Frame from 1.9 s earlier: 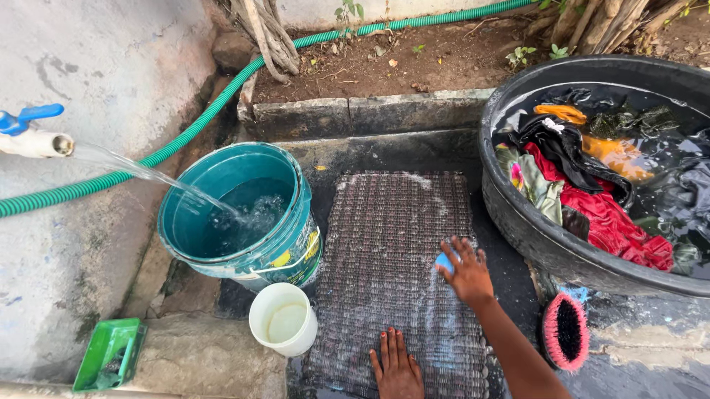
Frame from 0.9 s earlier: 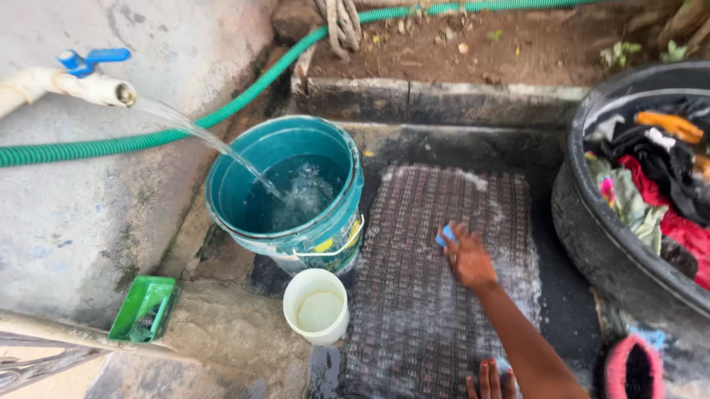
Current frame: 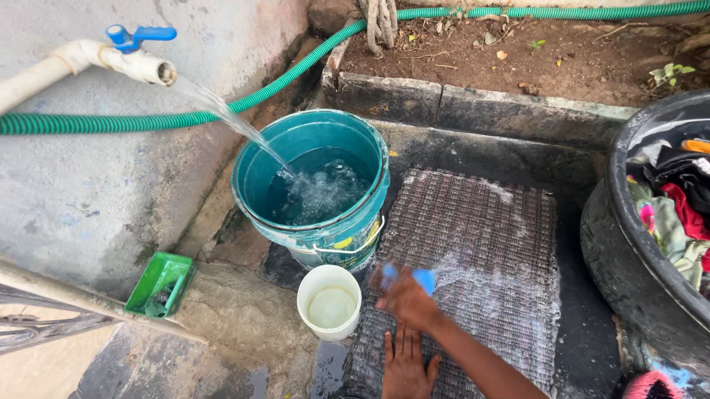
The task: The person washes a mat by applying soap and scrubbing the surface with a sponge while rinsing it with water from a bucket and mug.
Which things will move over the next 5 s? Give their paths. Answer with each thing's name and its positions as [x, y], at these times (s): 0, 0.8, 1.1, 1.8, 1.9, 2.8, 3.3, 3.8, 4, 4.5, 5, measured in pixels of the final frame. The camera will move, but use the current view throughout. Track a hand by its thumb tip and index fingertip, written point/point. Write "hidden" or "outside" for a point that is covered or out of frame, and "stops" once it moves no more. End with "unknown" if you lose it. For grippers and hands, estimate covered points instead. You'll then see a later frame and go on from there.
woven grey-brown mat: [466, 286] [466, 286] [466, 286] [470, 286] [468, 285] [476, 320] [475, 299] stops
blue soap bar: [410, 279] [388, 294] [391, 250] [507, 260] [523, 260] [560, 314] [410, 309] [468, 248] [402, 280] [403, 223] [384, 298]
left hand: [436, 357]/[412, 328] [432, 362]/[427, 344] [430, 366]/[428, 348] [412, 331]/[396, 314] [412, 311]/[392, 291] [407, 361]/[379, 327] [411, 342]/[387, 319] [406, 341]/[380, 320] [405, 341]/[377, 316] [403, 354]/[380, 325] [404, 348]/[378, 320]
right hand: [380, 304]/[383, 298] [379, 308]/[373, 292] [402, 257]/[384, 247] [511, 274]/[516, 260] [509, 273]/[535, 261] [548, 327]/[577, 320] [405, 316]/[396, 297] [451, 265]/[455, 247] [396, 312]/[389, 288] [402, 241]/[391, 225] [402, 309]/[383, 300]

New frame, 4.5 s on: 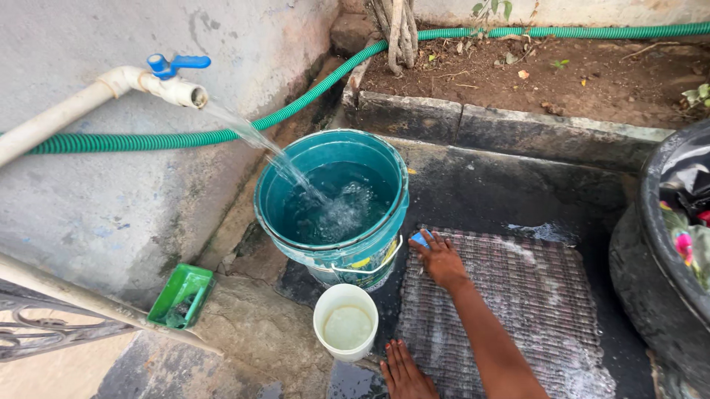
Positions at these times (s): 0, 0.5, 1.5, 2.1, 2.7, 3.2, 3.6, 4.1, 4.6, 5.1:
blue soap bar: [422, 241] [401, 317] [550, 292] [450, 298] [481, 266] [544, 254] [436, 232] [549, 232] [423, 258] [544, 248]
left hand: [419, 375]/[397, 344] [421, 370]/[394, 339] [442, 360]/[413, 331] [452, 358]/[425, 321] [436, 332]/[417, 304] [415, 321]/[402, 300] stops
right hand: [421, 259]/[409, 242] [419, 329]/[400, 318] [533, 304]/[537, 287] [444, 311]/[436, 291] [443, 283]/[458, 259] [511, 267]/[520, 246] [426, 249]/[428, 230] [526, 242]/[528, 222] [414, 276]/[414, 256] [513, 258]/[527, 240]

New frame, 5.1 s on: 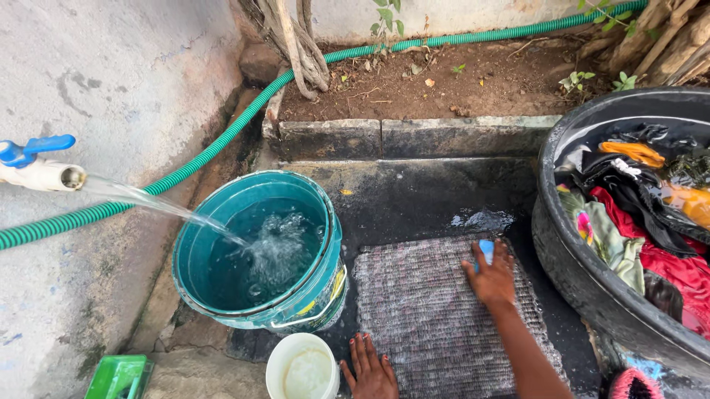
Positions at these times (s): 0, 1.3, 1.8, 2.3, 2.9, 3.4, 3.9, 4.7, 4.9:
woven grey-brown mat: [449, 321] [449, 368] [449, 361] [448, 346] [437, 354] [452, 361] stops
blue soap bar: [485, 252] outside stops
pink and black scrub brush: [636, 385] [636, 385] [636, 385] [636, 385] [599, 377] [499, 378] [481, 367] outside outside
left hand: [381, 353]/[363, 334] outside/[408, 392] [402, 365]/[377, 337] [384, 295]/[370, 286] outside/[453, 355] outside/[399, 387] outside outside outside
right hand: [460, 264]/[470, 244] outside [532, 365]/[552, 346] [508, 292]/[520, 271] [582, 398]/[626, 378] [513, 398]/[523, 367] outside/[477, 372] outside outside

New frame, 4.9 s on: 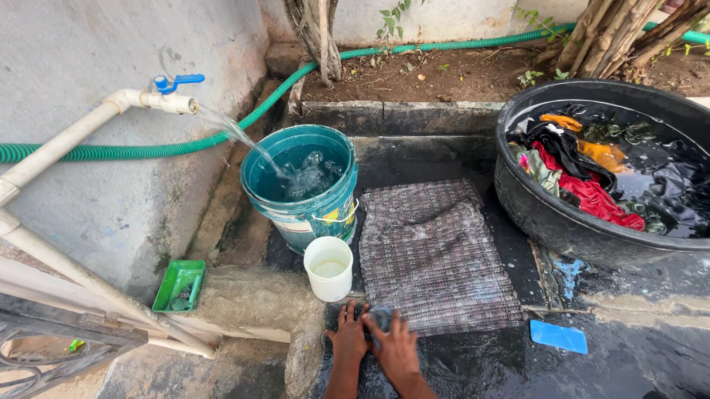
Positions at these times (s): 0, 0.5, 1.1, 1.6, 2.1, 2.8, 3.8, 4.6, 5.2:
pink and black scrub brush: [380, 325] [477, 290] [505, 279] [411, 304] [395, 320] [401, 332] [375, 256] [366, 275] [369, 255]
left hand: [373, 347]/[368, 304] [380, 350]/[367, 307] [380, 351]/[353, 306] [382, 352]/[353, 309] [382, 350]/[355, 304] [382, 349]/[352, 305] [396, 350]/[393, 339] [390, 352]/[391, 340] [393, 347]/[392, 332]
right hand: [387, 338]/[374, 308] [460, 302]/[467, 278] [478, 285]/[493, 257] [401, 325]/[402, 292] [390, 331]/[395, 297] [392, 353]/[401, 314] [373, 278]/[362, 249] [363, 299]/[353, 271] [362, 272]/[362, 246]

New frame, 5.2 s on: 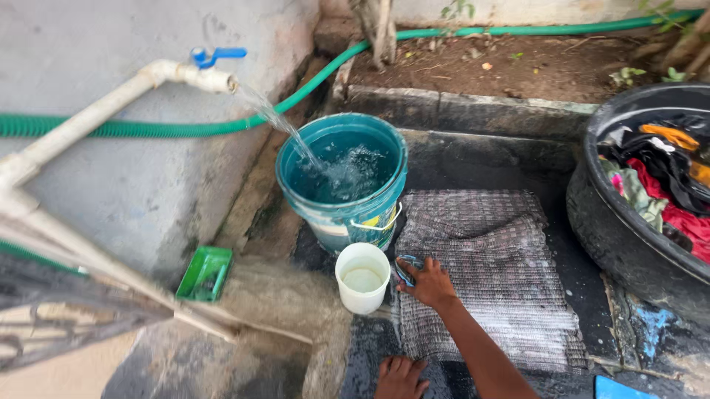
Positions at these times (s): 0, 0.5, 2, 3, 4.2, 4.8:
woven grey-brown mat: [484, 275] [477, 281] [473, 300] [474, 278] stops
pink and black scrub brush: [408, 270] [438, 318] [570, 389] [538, 284] [465, 256] [434, 254]
left hand: [424, 375]/[424, 358] [444, 382]/[449, 369] [424, 390]/[427, 380] outside [464, 374]/[442, 345] [457, 373]/[442, 345]
right hand: [398, 288]/[400, 258] [437, 348]/[426, 313] outside/[557, 373] [534, 305]/[520, 271] [470, 279]/[448, 253] [445, 267]/[420, 255]

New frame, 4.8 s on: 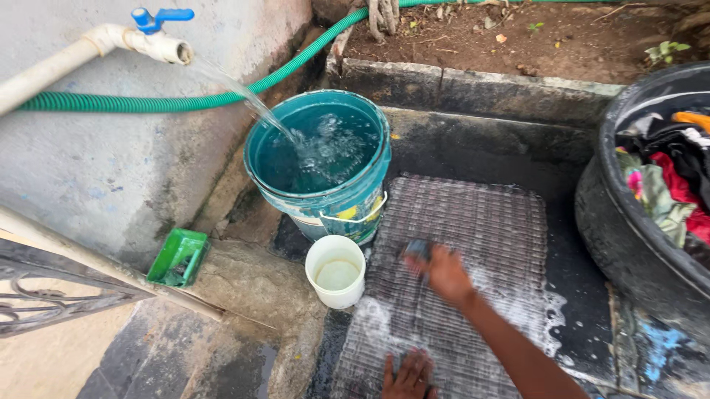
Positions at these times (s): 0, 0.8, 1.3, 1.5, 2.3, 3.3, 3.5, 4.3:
pink and black scrub brush: [418, 256] [407, 245] [396, 279] [378, 289] stops
blue tap handle: [169, 17] [169, 17] [169, 17] [169, 17] [166, 30] [144, 28] [155, 28] [145, 37]
left hand: [436, 382]/[423, 351] [416, 360]/[392, 337] [333, 187]/[324, 169] [258, 76]/[259, 79] [203, 27]/[185, 59] [164, 56]/[165, 58] [163, 54]/[167, 53] [346, 146]/[358, 159]
right hand: [432, 269]/[405, 254] [410, 260]/[390, 236] [380, 273]/[389, 258] [333, 194]/[336, 178] [305, 176]/[310, 167] [313, 181]/[314, 170] [313, 182]/[314, 170] [445, 213]/[438, 210]

